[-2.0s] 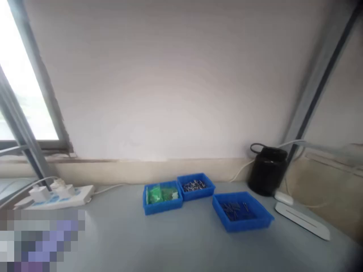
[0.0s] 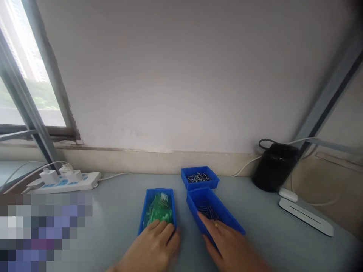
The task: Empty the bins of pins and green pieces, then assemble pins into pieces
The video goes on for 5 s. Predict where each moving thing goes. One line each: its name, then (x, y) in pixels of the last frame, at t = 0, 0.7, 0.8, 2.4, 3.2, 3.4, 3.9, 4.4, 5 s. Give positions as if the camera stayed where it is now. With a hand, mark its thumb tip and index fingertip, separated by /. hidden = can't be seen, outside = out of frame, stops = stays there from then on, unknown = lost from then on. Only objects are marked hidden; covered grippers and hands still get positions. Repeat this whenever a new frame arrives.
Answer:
blue plastic bin: (158, 212) (152, 189) (151, 188) (152, 188) (157, 200) (163, 217) (153, 206) (150, 205) (150, 189)
blue plastic bin: (200, 178) (200, 178) (200, 178) (200, 178) (199, 180) (198, 181) (188, 183) (191, 186) (192, 186)
blue plastic bin: (212, 212) (240, 201) (240, 201) (240, 201) (240, 201) (240, 201) (240, 201) (236, 203) (237, 216)
bunch of thin dark pins: (208, 212) (238, 201) (238, 201) (238, 201) (238, 201) (238, 201) (238, 201) (236, 203) (235, 215)
bunch of silver pins: (199, 178) (199, 178) (199, 178) (199, 178) (197, 180) (194, 180) (186, 185) (191, 185) (195, 185)
bunch of green packets: (159, 209) (151, 187) (151, 187) (151, 186) (159, 195) (159, 210) (154, 201) (152, 198) (148, 183)
left hand: (176, 244)/(178, 240) (143, 211)/(157, 204) (143, 212)/(157, 204) (150, 211)/(158, 203) (162, 216)/(166, 210) (159, 207)/(164, 202) (164, 228)/(165, 222) (153, 220)/(158, 216) (183, 192)/(185, 183)
right hand: (209, 237)/(197, 215) (229, 231)/(219, 218) (228, 236)/(218, 224) (218, 208)/(209, 198) (206, 190)/(203, 182) (204, 184)/(199, 180) (186, 186)/(184, 182) (249, 195)/(244, 189) (248, 204)/(238, 199)

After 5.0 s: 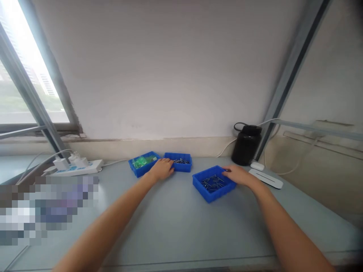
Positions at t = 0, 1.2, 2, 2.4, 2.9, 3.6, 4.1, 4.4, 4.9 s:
blue plastic bin: (178, 162) (140, 188) (140, 188) (140, 188) (141, 186) (151, 180) (158, 173) (161, 173) (149, 171)
blue plastic bin: (214, 183) (191, 173) (183, 170) (200, 163) (215, 175) (207, 181) (206, 181) (206, 181) (212, 181)
bunch of thin dark pins: (213, 183) (192, 173) (171, 185) (173, 185) (173, 185) (173, 185) (173, 185) hidden hidden
bunch of silver pins: (180, 161) (142, 186) (142, 186) (142, 186) (143, 186) (156, 179) (166, 177) (174, 181) (171, 184)
left hand: (172, 168)/(173, 162) (186, 223)/(193, 217) (188, 229)/(197, 216) (188, 227)/(195, 216) (138, 178)/(131, 183) (153, 166)/(147, 169) (167, 163)/(162, 159) (171, 164)/(167, 158) (155, 158)/(152, 154)
right hand: (222, 173)/(216, 171) (202, 166)/(197, 161) (189, 183)/(179, 178) (214, 158)/(211, 154) (222, 167)/(220, 169) (214, 170)/(210, 170) (213, 170)/(210, 171) (214, 170)/(210, 171) (218, 171)/(215, 171)

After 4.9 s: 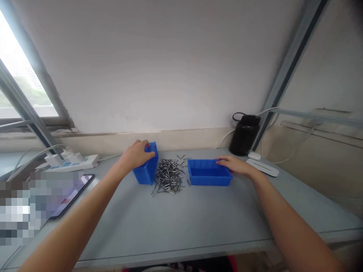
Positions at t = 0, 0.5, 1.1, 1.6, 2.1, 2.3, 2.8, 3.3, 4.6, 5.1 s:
blue plastic bin: (139, 155) (139, 155) (144, 155) (154, 156) (156, 155) (155, 155) (153, 156) (150, 154) (169, 157) (172, 154)
blue plastic bin: (146, 165) (113, 187) (118, 191) stops
blue plastic bin: (209, 172) (222, 167) (214, 168) (219, 165) stops
bunch of green packets: (137, 154) (137, 154) (146, 153) (157, 153) (160, 152) (160, 153) (151, 153) (149, 152) (168, 158) (171, 169)
left hand: (152, 152)/(148, 147) (105, 175)/(105, 176) (148, 158)/(146, 157) (155, 160)/(157, 160) (155, 158)/(156, 158) (156, 159)/(156, 159) (146, 150)/(142, 151) (140, 150)/(140, 153) (158, 157)/(151, 159) (159, 165)/(154, 165)
right hand: (216, 162)/(212, 162) (232, 161)/(231, 164) (201, 157)/(198, 154) (175, 163)/(177, 164) (175, 161)/(175, 159) (170, 159)/(171, 156) (175, 162)/(172, 166) (172, 161)/(172, 159) (194, 157)/(188, 156) (197, 156)/(191, 155)

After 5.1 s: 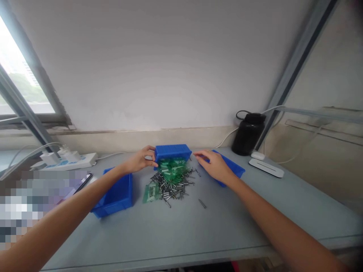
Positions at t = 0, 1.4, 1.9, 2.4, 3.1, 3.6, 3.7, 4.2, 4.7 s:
blue plastic bin: (172, 153) (150, 137) (162, 146) (173, 151) stops
blue plastic bin: (115, 193) (115, 193) (115, 193) (115, 193) (115, 193) (115, 187) (112, 186) (138, 172) (140, 173)
blue plastic bin: (228, 167) (228, 167) (228, 167) (228, 167) (221, 166) (208, 161) (208, 162) (212, 165) (211, 165)
bunch of green packets: (172, 169) (168, 173) (166, 176) (167, 177) (174, 176) stops
left hand: (158, 165)/(153, 166) (145, 140)/(138, 143) (154, 145)/(153, 149) (156, 155)/(155, 153) (166, 168)/(166, 166) (132, 201)/(128, 194) (129, 199)/(126, 195) (149, 186)/(146, 188) (145, 204)/(149, 201)
right hand: (199, 157)/(192, 155) (169, 159)/(170, 156) (170, 167)/(169, 163) (174, 165)/(171, 163) (205, 158)/(203, 155) (193, 157)/(190, 153) (193, 156)/(192, 155) (204, 163)/(200, 159) (202, 165)/(197, 159)

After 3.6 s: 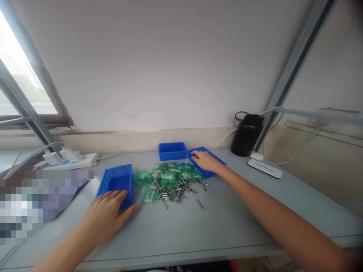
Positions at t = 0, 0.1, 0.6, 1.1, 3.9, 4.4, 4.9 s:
blue plastic bin: (116, 187) (113, 185) (138, 172) stops
blue plastic bin: (207, 162) (207, 163) (211, 165) (210, 165) (211, 169) stops
left hand: (133, 200)/(128, 193) (129, 198)/(127, 195) (149, 186)/(146, 188) (145, 203)/(149, 200) unknown
right hand: (192, 158)/(190, 154) (192, 157)/(191, 156) (203, 163)/(199, 160) (201, 165)/(197, 160) (190, 180)/(187, 184) (185, 160)/(183, 165) (185, 205)/(187, 208)

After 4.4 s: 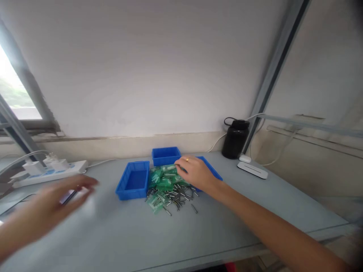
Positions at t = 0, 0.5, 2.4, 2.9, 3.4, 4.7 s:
small green packet with white pieces: hidden (171, 208) (178, 230) (175, 226) (176, 228) (172, 226)
left hand: (87, 190)/(93, 192) (166, 226)/(159, 237) unknown
right hand: (180, 165)/(178, 170) (180, 211)/(183, 214) (184, 230)/(185, 236) (184, 225)/(184, 233) (185, 229)/(181, 230) (180, 229)/(187, 237)

